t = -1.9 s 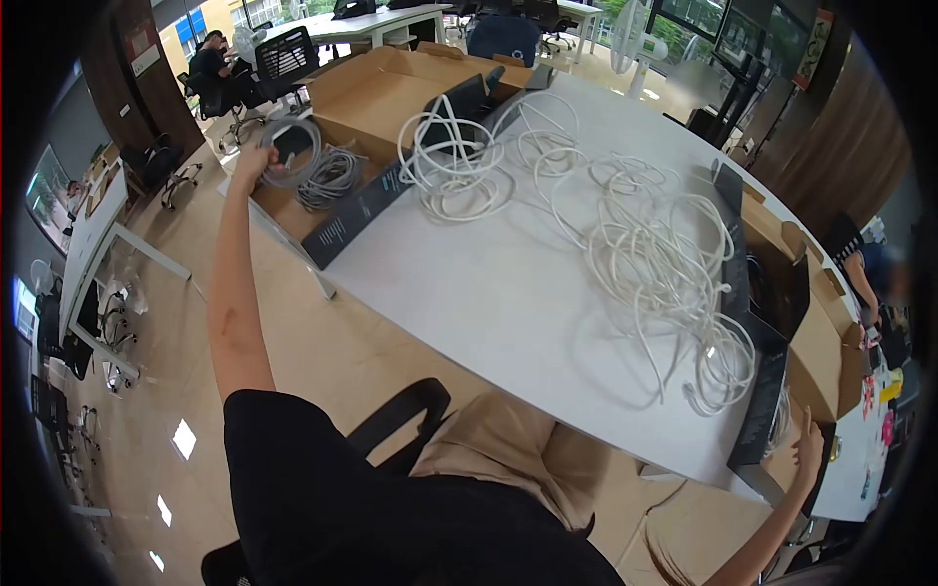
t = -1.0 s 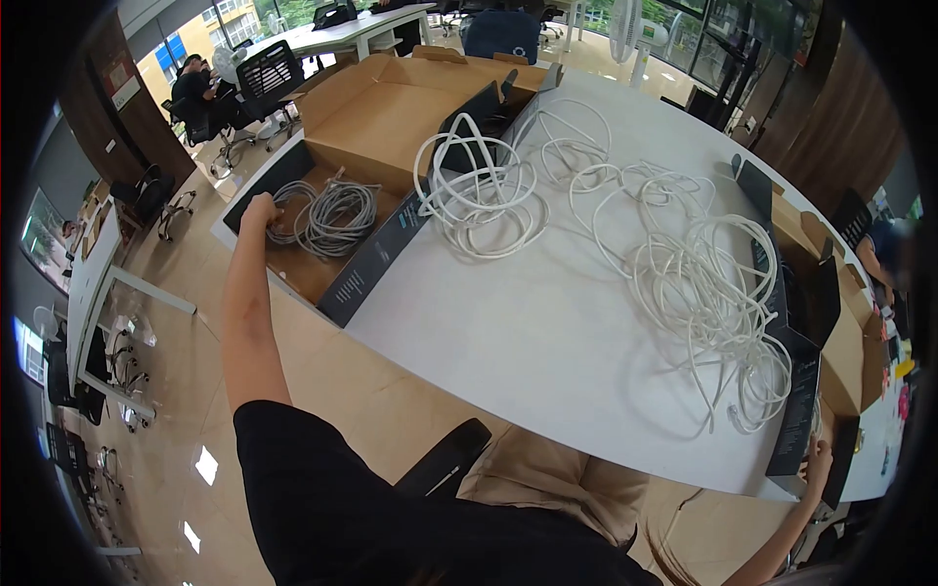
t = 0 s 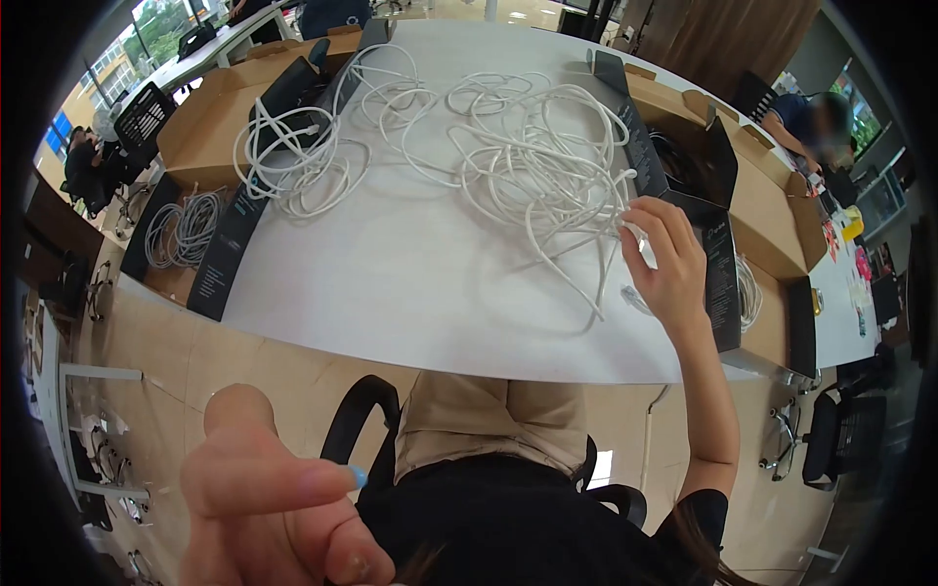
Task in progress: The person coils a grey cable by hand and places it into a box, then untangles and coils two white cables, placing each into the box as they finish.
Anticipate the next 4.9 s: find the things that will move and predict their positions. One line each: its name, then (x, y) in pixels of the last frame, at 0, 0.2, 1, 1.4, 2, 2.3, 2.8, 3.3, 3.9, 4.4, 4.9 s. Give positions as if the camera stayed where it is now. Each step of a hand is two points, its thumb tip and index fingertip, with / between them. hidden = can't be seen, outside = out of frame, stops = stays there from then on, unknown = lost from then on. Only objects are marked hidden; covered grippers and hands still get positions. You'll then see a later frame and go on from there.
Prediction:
short white cable: (305, 168) (305, 168) (330, 169) (380, 260) (364, 286) (383, 292) (464, 256) (508, 286) (607, 361) (625, 421) (769, 467)
long greyish-white cable: (315, 139) (315, 139) (330, 143) (363, 229) (338, 239) (345, 240) (333, 195) (348, 182) (453, 278) (446, 250) (360, 249)
left hand: (341, 558)/outside (337, 273)/(347, 252) (342, 228)/(338, 214) (404, 331)/(396, 327) (283, 309)/(287, 307) (305, 325)/(305, 312) (184, 221)/(198, 217) (182, 179)/(199, 173) (377, 225)/(387, 207) (383, 137)/(374, 133) (364, 143)/(365, 122)
right hand: (627, 233)/(630, 216) (571, 278)/(563, 239) (521, 274)/(516, 241) (427, 283)/(421, 267) (366, 311)/(386, 272) (366, 324)/(391, 297) (551, 230)/(548, 241) (596, 246)/(581, 261) (721, 338)/(669, 323) (708, 407)/(730, 373) (803, 487)/(818, 469)

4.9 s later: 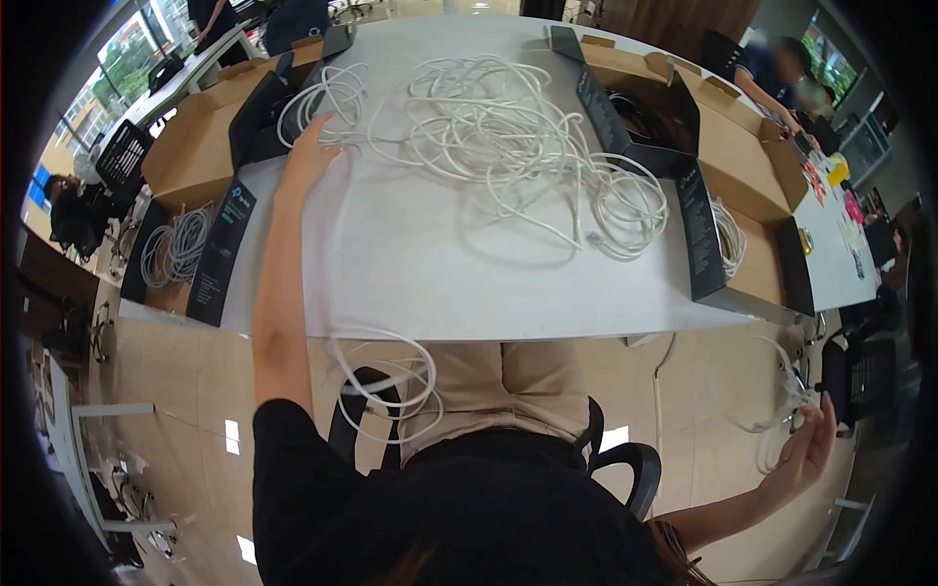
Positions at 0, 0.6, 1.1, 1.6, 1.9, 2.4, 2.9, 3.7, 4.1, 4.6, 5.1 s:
short white cable: (774, 398) (619, 336) (607, 334) (590, 304) (587, 277) (560, 254) (514, 240) (534, 231) (514, 216) (561, 274) (602, 297)
long greyish-white cable: (344, 242) (353, 291) (336, 347) (319, 144) (347, 142) (371, 208) stops
left hand: (334, 140)/(333, 121) (376, 400)/(358, 373) (315, 405)/(315, 409) (264, 141)/(282, 155) (305, 155)/(288, 142) (436, 302)/(427, 240) (466, 213)/(533, 218) (465, 230)/(505, 218) (440, 220)/(484, 215) (508, 236)/(516, 270) (581, 254)/(593, 268)
right hand: (815, 419)/(829, 398) (691, 337)/(695, 312) (682, 328)/(689, 306) (700, 298)/(715, 269) (693, 276)/(710, 244) (652, 248)/(675, 215) (452, 346)/(483, 313) (589, 234)/(586, 205) (563, 248)/(586, 208) (575, 237)/(594, 204) (645, 258)/(661, 265)

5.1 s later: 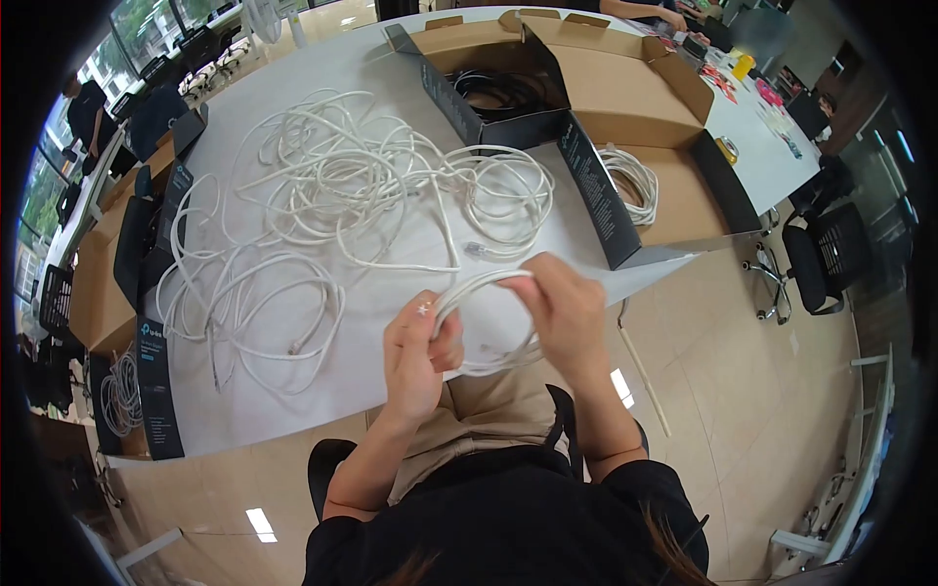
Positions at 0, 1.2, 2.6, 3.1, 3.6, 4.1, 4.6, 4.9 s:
short white cable: (488, 322) (679, 182) stops
long greyish-white cable: (252, 305) (252, 305) (424, 362) (413, 381) (379, 362) (445, 347) (447, 350) (374, 381)
left hand: (424, 308)/(446, 315) (274, 398)/(250, 393) (212, 368)/(211, 357) (136, 429)/(144, 435) (121, 416)/(123, 413) (215, 365)/(233, 349) (251, 365)/(259, 343) (215, 389)/(238, 377)
right hand: (507, 277)/(532, 277) (648, 141)/(643, 118) (608, 492)/(592, 463) (687, 308)/(667, 292) (738, 274)/(727, 265) (764, 300)/(782, 274) (718, 320)/(697, 310) (470, 491)/(464, 474)

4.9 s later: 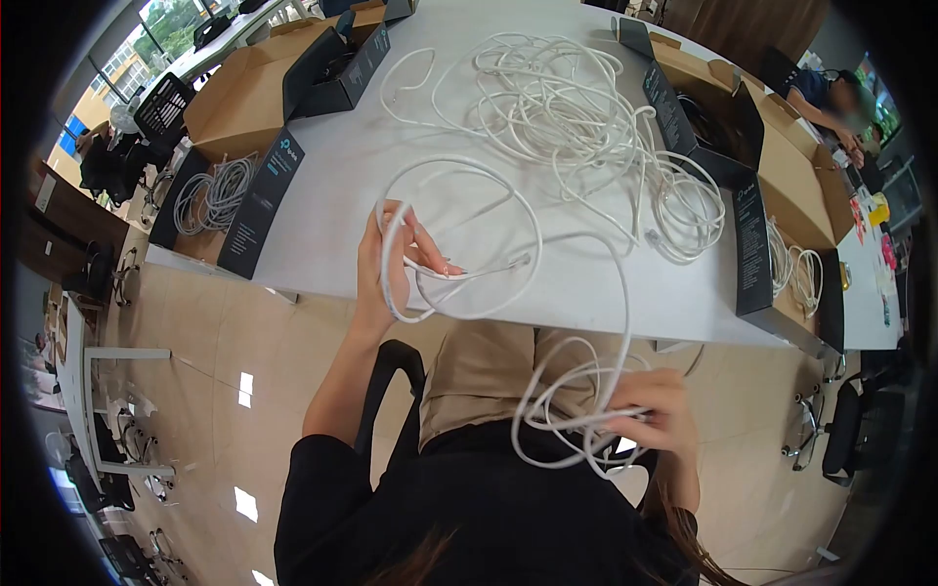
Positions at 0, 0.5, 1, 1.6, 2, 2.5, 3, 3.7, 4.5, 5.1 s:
long greyish-white cable: (520, 300) (493, 357) (502, 317) (484, 321) (567, 328) (617, 316) (379, 294) (247, 268) (407, 334) (451, 321)
left hand: (389, 215)/(417, 219) (365, 312)/(392, 296) (268, 218)/(303, 235) (320, 184)/(329, 174) (464, 239)/(464, 223) (384, 378)/(401, 419) (147, 367)/(156, 346) (260, 285)/(302, 227) (243, 417)/(245, 450) (510, 348)/(513, 344)
right hand: (603, 428)/(605, 410) (564, 312)/(598, 267) (646, 293)/(615, 273) (556, 413)/(536, 389) (732, 292)/(696, 315) (774, 182)/(766, 160) (520, 310)/(532, 284) (481, 381)/(506, 359) (480, 356)/(480, 342) (576, 412)/(570, 394)

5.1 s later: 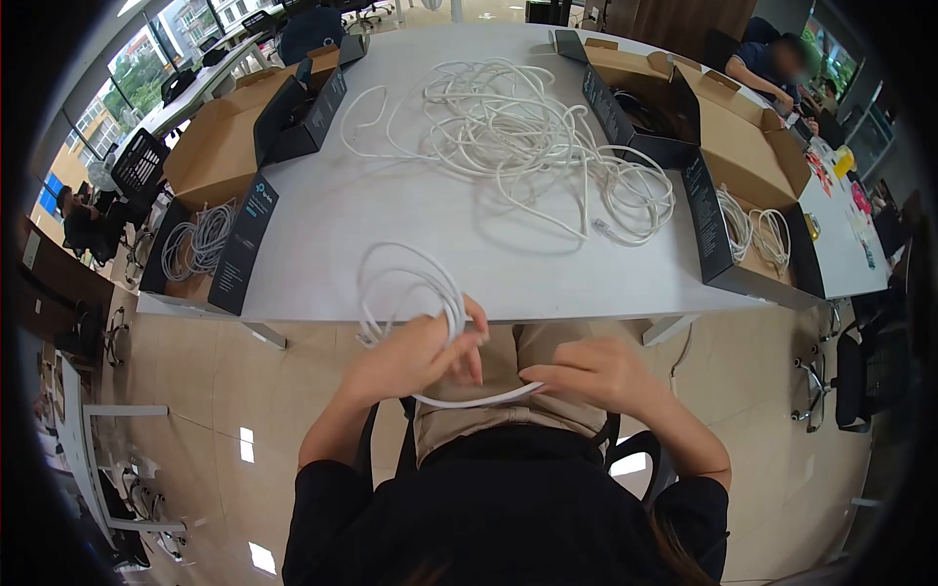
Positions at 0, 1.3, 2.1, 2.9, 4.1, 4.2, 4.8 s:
long greyish-white cable: (415, 311) (495, 391) (507, 371) (388, 316) (423, 332) (450, 360) (484, 334)
left hand: (473, 332)/(477, 331) (438, 465)/(453, 460) (491, 369)/(489, 401) (260, 328)/(287, 356) (313, 364)/(343, 408) (330, 379)/(344, 419) (452, 391)/(476, 395)
right hand: (547, 386)/(536, 368) (535, 385)/(528, 331) (507, 373)/(514, 335) (531, 318)/(542, 285) (569, 337)/(547, 304) (561, 304)/(534, 278) (541, 311)/(522, 308)

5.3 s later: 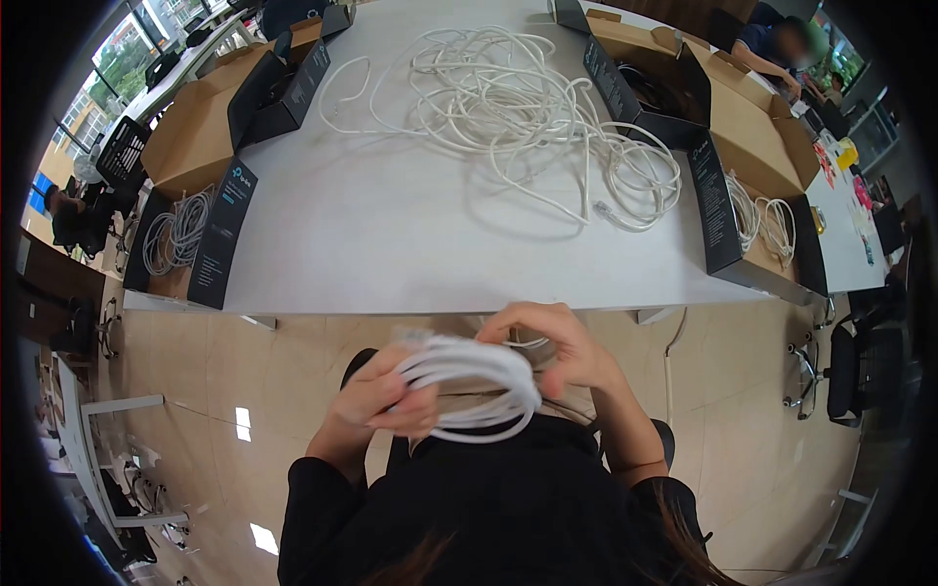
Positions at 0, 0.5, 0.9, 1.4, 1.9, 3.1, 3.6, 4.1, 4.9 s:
long greyish-white cable: (469, 385) (233, 340) (475, 394) (299, 300) (504, 391) (259, 471) (218, 557) (165, 476) (249, 414)
left hand: (374, 382)/(399, 415) (228, 431)/(237, 398) (444, 428)/(450, 413) (279, 348)/(293, 333) (476, 428)/(483, 397) (299, 498)/(296, 472) outside (136, 477)/(141, 491) (231, 410)/(241, 407)
right hand: (515, 406)/(491, 346) (488, 381)/(460, 362) (545, 372)/(529, 357) (499, 386)/(489, 377) (575, 380)/(559, 367) (327, 424)/(299, 423) (262, 421)/(236, 429) (558, 242)/(531, 233) (740, 237)/(722, 247)

